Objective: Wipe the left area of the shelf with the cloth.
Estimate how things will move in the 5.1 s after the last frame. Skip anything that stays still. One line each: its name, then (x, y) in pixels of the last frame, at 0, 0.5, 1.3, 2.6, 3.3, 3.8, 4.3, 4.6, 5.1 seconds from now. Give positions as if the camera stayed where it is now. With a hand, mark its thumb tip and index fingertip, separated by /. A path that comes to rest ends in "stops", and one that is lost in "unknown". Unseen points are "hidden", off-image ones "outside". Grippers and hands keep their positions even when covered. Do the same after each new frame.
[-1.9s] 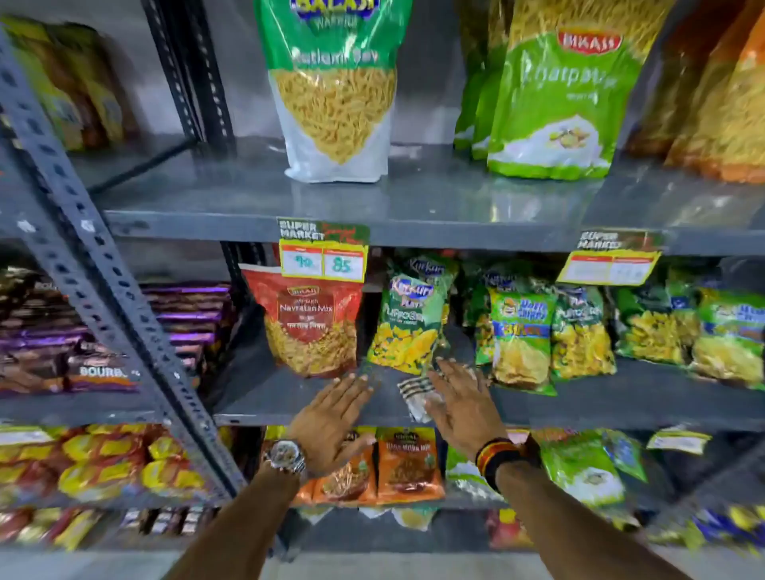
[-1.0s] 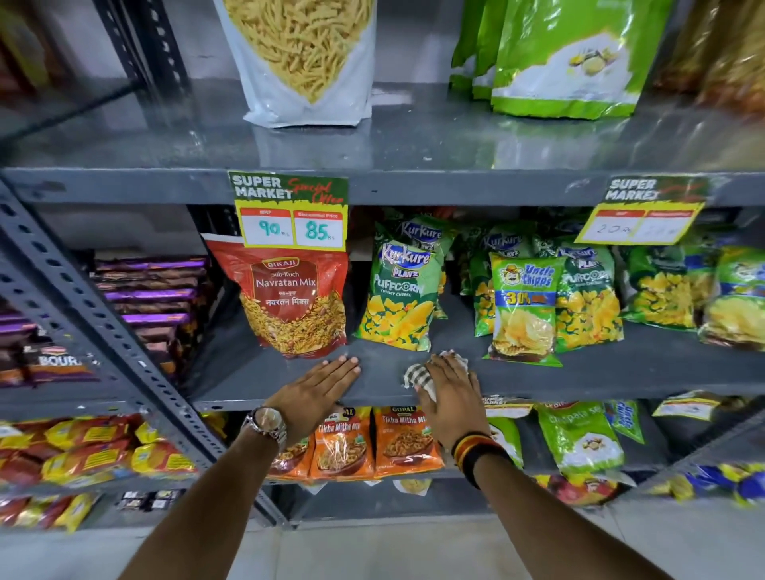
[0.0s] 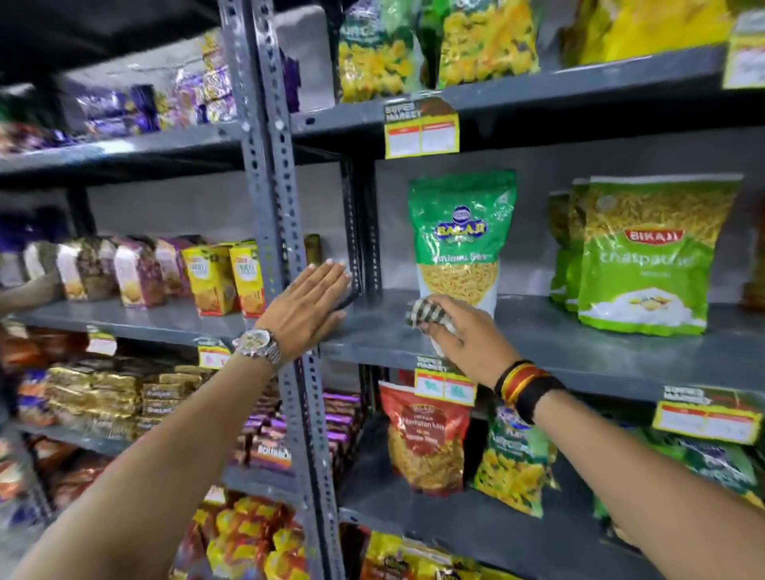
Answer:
black and white checkered cloth: (429, 317) (366, 262) (373, 298) (374, 284) (356, 311) (362, 305) (388, 281) (379, 294) (363, 310)
left hand: (344, 310)/(345, 274) (322, 257)/(333, 221) (319, 256)/(329, 220) (319, 255)/(331, 221) (319, 256)/(332, 222) (317, 256)/(331, 222) (318, 256)/(330, 221) (318, 256)/(330, 221) (320, 265)/(330, 229)
right hand: (427, 324)/(424, 305) (368, 268)/(371, 261) (356, 287)/(386, 286) (374, 280)/(369, 282) (360, 307)/(343, 308) (352, 304)/(362, 305) (389, 281)/(395, 280) (377, 296)/(387, 296) (363, 311)/(362, 308)

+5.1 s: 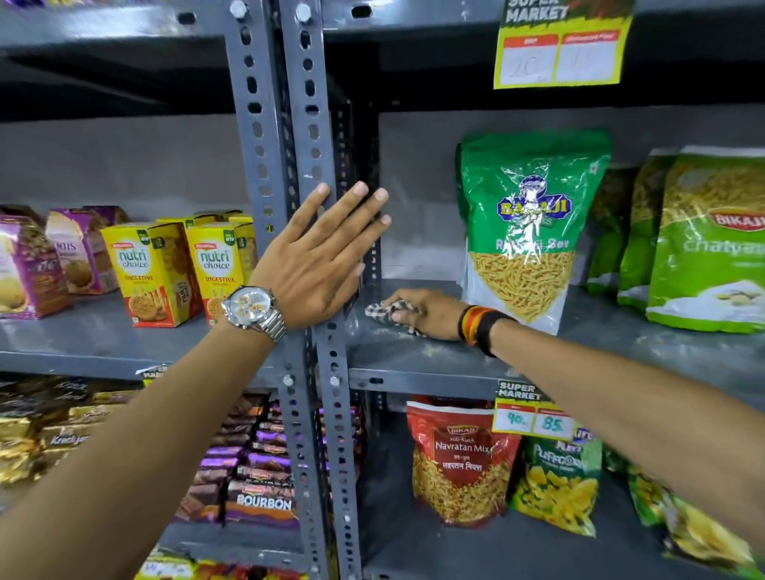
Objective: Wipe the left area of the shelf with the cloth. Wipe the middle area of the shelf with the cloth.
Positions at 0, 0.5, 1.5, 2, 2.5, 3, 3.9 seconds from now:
black and white checkered cloth: (393, 316) (379, 332) (414, 354) (440, 322) (508, 349) (567, 350) (620, 364)
left hand: (361, 259)/(382, 203) (359, 267)/(379, 212) (365, 294)/(378, 239) (362, 293)/(375, 240) (366, 294)/(375, 241) (389, 313)/(385, 259) (525, 391)/(495, 353)
right hand: (396, 317)/(388, 312) (364, 339)/(351, 329) (420, 360)/(398, 345) (445, 324)/(427, 313) (513, 354)/(494, 337) (567, 354)/(540, 333) (632, 377)/(603, 358)

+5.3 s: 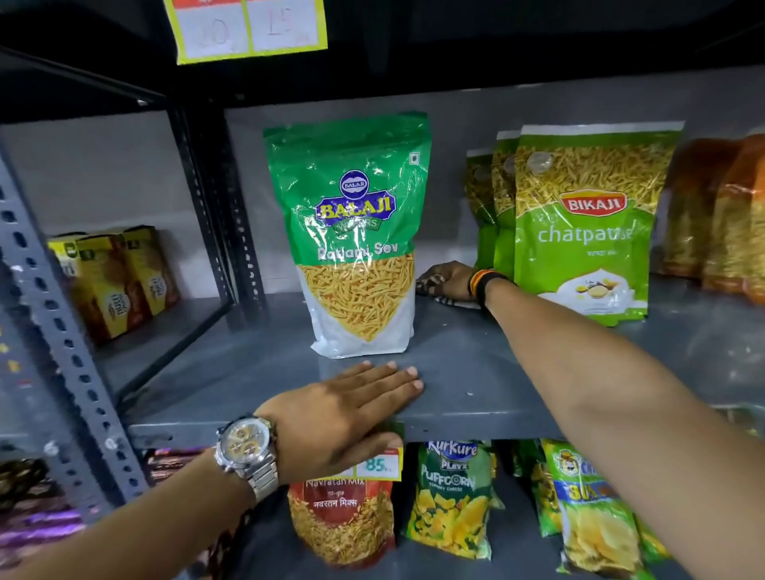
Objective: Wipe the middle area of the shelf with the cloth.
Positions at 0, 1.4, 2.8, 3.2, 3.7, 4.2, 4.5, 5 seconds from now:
black and white checkered cloth: (433, 288) (419, 364) (550, 349) (625, 333) (631, 348) (641, 322) (681, 367) outside
left hand: (394, 431)/(413, 372) (333, 434)/(337, 372) (443, 427)/(433, 363) (453, 424)/(439, 361) (450, 429)/(438, 364) (618, 442)/(586, 365) (615, 433)/(591, 362) (620, 433)/(594, 363)
right hand: (424, 291)/(423, 284) (423, 367)/(402, 355) (556, 353)/(531, 336) (626, 342)/(598, 326) (633, 346)/(608, 327) (646, 325)/(617, 308) (688, 376)/(651, 357) outside/(739, 361)

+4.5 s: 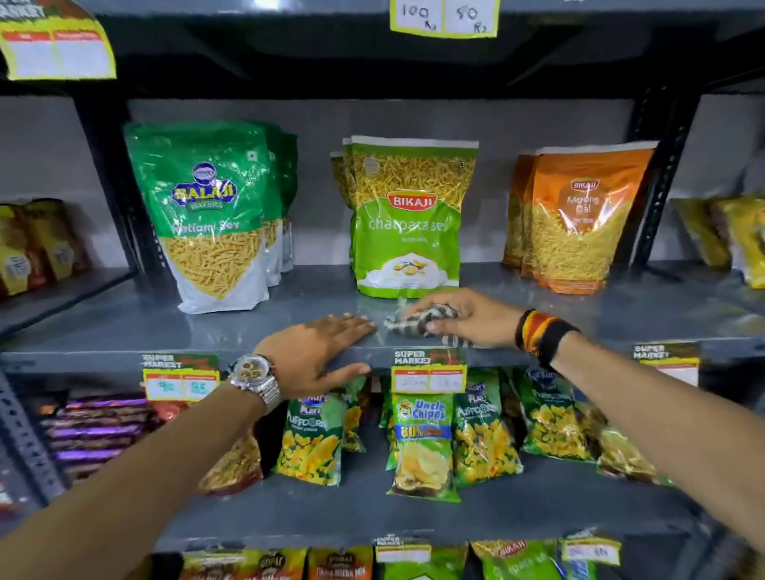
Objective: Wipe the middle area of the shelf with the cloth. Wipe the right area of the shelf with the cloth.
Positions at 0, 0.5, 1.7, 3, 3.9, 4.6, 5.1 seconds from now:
black and white checkered cloth: (424, 322) (467, 324) (539, 270) (493, 286) (507, 293) (574, 323) (570, 286)
left hand: (364, 364)/(373, 318) (367, 364)/(373, 319) (461, 357)/(458, 314) (465, 353)/(472, 312) (476, 354)/(452, 309) (475, 355)/(454, 311) (559, 352)/(529, 308)
right hand: (426, 327)/(408, 315) (467, 329)/(447, 315) (547, 274)/(529, 258) (497, 292)/(477, 287) (509, 304)/(494, 290) (587, 329)/(561, 312) (577, 292)/(560, 280)

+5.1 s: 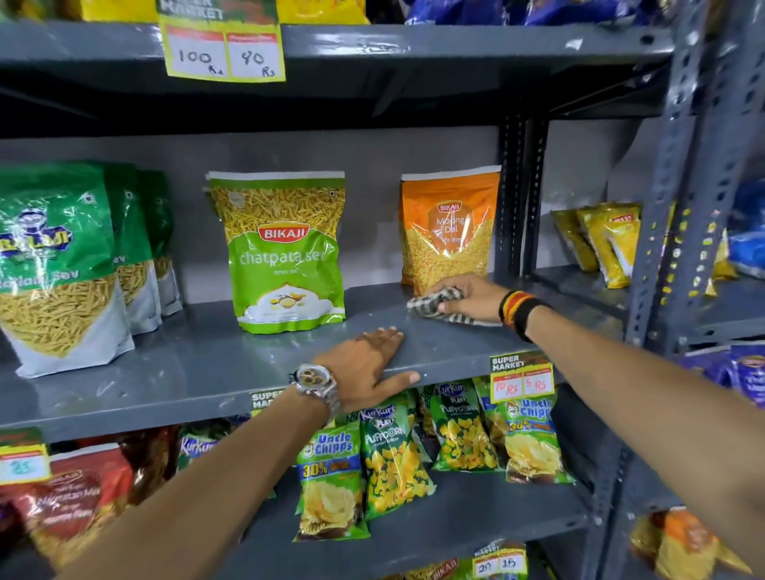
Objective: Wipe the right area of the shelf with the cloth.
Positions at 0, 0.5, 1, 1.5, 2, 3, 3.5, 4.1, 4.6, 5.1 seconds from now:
black and white checkered cloth: (438, 304) (491, 303) (527, 282) (524, 271) (505, 285) (547, 297) (526, 284) (498, 287) (521, 294) (498, 304)
left hand: (415, 373)/(399, 329) (416, 371)/(401, 328) (451, 362)/(430, 323) (507, 353)/(493, 314) (512, 354)/(496, 317) (486, 360)/(453, 319) (488, 360)/(454, 318) (485, 361)/(456, 318) (485, 360)/(453, 318) (446, 364)/(412, 322)
right hand: (443, 309)/(429, 298) (495, 307)/(480, 293) (530, 284)/(517, 273) (528, 272)/(526, 267) (505, 289)/(494, 282) (556, 302)/(541, 292) (530, 288)/(519, 282) (497, 291)/(484, 284) (529, 297)/(511, 290) (511, 304)/(487, 300)

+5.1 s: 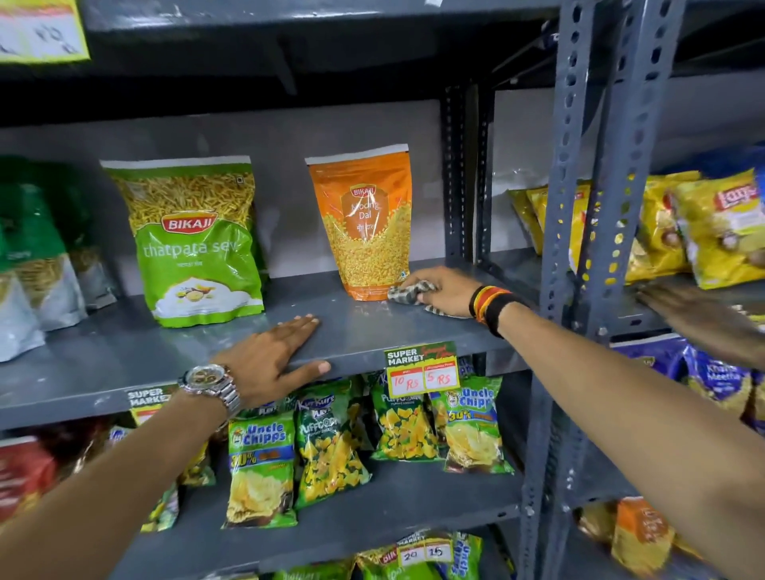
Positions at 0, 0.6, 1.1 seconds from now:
black and white checkered cloth: (414, 294) (400, 310) (401, 463)
left hand: (325, 363)/(316, 315) (324, 365)/(314, 318) (293, 437)/(310, 380)
right hand: (426, 294)/(403, 290) (408, 316)/(382, 307) (396, 469)/(382, 441)

